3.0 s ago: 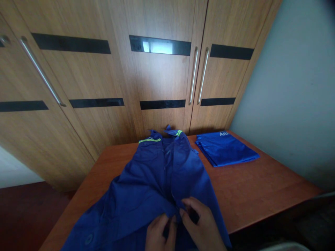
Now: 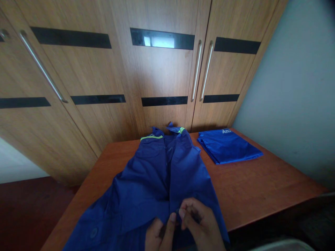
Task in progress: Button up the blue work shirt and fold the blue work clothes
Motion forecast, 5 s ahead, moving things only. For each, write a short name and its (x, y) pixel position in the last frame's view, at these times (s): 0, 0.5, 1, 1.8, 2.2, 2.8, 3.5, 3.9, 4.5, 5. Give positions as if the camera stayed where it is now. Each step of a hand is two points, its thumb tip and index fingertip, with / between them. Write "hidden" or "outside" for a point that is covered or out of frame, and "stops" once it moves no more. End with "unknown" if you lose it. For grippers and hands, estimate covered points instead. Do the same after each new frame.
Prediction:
right hand: (180, 208)/(181, 220) (180, 209)/(181, 218) (170, 187)/(172, 182) (182, 191)/(178, 189) (184, 186)/(181, 187) (181, 185)/(177, 188) (182, 184)/(177, 180) (180, 184)/(177, 179) (181, 180)/(178, 183) (178, 184)/(177, 183)

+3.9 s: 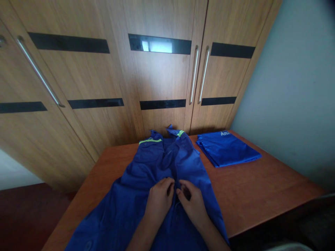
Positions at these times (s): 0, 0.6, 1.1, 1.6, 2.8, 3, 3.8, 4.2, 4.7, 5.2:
blue work shirt with neon stripe: (162, 194) (162, 195) (162, 195) (162, 196) (162, 194) (161, 193) (162, 188) stops
left hand: (172, 186)/(177, 186) (174, 186)/(178, 187) (177, 186)/(177, 190) (175, 183)/(174, 188) (165, 164)/(168, 165) (163, 172)/(163, 170) (169, 159)/(169, 161) (174, 161)/(175, 160) (175, 161)/(174, 158) (174, 163)/(174, 161)
right hand: (180, 189)/(176, 184) (180, 185)/(177, 188) (178, 189)/(176, 189) (180, 187)/(177, 190) (172, 164)/(175, 161) (177, 172)/(178, 167) (182, 162)/(180, 159) (182, 160)/(181, 158) (181, 160)/(178, 161) (179, 161)/(178, 162)

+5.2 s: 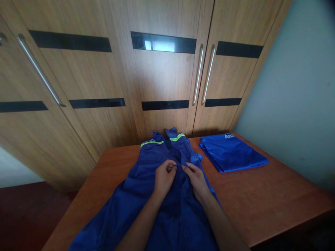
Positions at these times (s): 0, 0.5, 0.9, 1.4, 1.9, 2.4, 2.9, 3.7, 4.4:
left hand: (176, 168)/(177, 166) (175, 168)/(178, 167) (176, 168)/(178, 167) (176, 169)/(179, 168) (178, 167)/(177, 170) (177, 167)/(177, 169) (178, 167)/(178, 169) (176, 175)/(178, 176) (169, 158)/(171, 158)
right hand: (182, 166)/(180, 166) (182, 167)/(180, 165) (181, 167)/(178, 167) (180, 168)/(178, 165) (181, 169)/(177, 169) (182, 168)/(178, 167) (182, 169)/(178, 168) (180, 169)/(181, 175) (176, 157)/(174, 159)

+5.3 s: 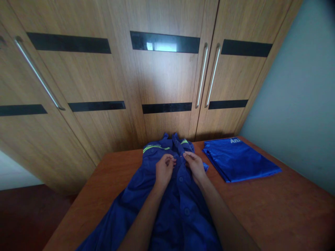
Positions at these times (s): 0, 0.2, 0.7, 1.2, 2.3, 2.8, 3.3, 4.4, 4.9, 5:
right hand: (184, 154)/(182, 153) (183, 154)/(182, 153) (179, 159)/(178, 155) (182, 162)/(178, 158) (181, 162)/(177, 157) (181, 162)/(175, 157) (179, 160)/(176, 155) stops

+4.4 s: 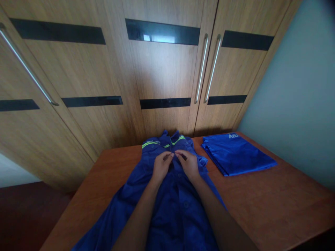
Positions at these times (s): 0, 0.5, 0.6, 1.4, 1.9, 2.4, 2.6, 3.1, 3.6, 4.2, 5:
left hand: (175, 155)/(175, 155) (177, 156)/(175, 156) (177, 156)/(175, 156) (173, 157)/(172, 155) (174, 157)/(172, 155) (175, 157)/(175, 156) (172, 155)/(174, 156) (166, 177)/(168, 178) (162, 157)/(164, 159) (167, 150)/(168, 151) (166, 149)/(167, 150)
right hand: (178, 154)/(174, 152) (178, 154)/(176, 151) (178, 154)/(176, 151) (176, 156)/(173, 155) (177, 154)/(176, 155) (178, 154)/(176, 155) (180, 158)/(176, 154) (182, 166)/(179, 167) (175, 155)/(173, 154) (174, 160)/(171, 157) (177, 156)/(174, 153)

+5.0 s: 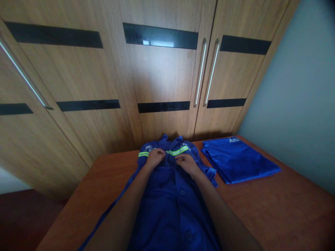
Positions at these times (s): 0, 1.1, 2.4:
left hand: (164, 155)/(166, 156) (163, 152)/(161, 153) (168, 153)/(172, 151)

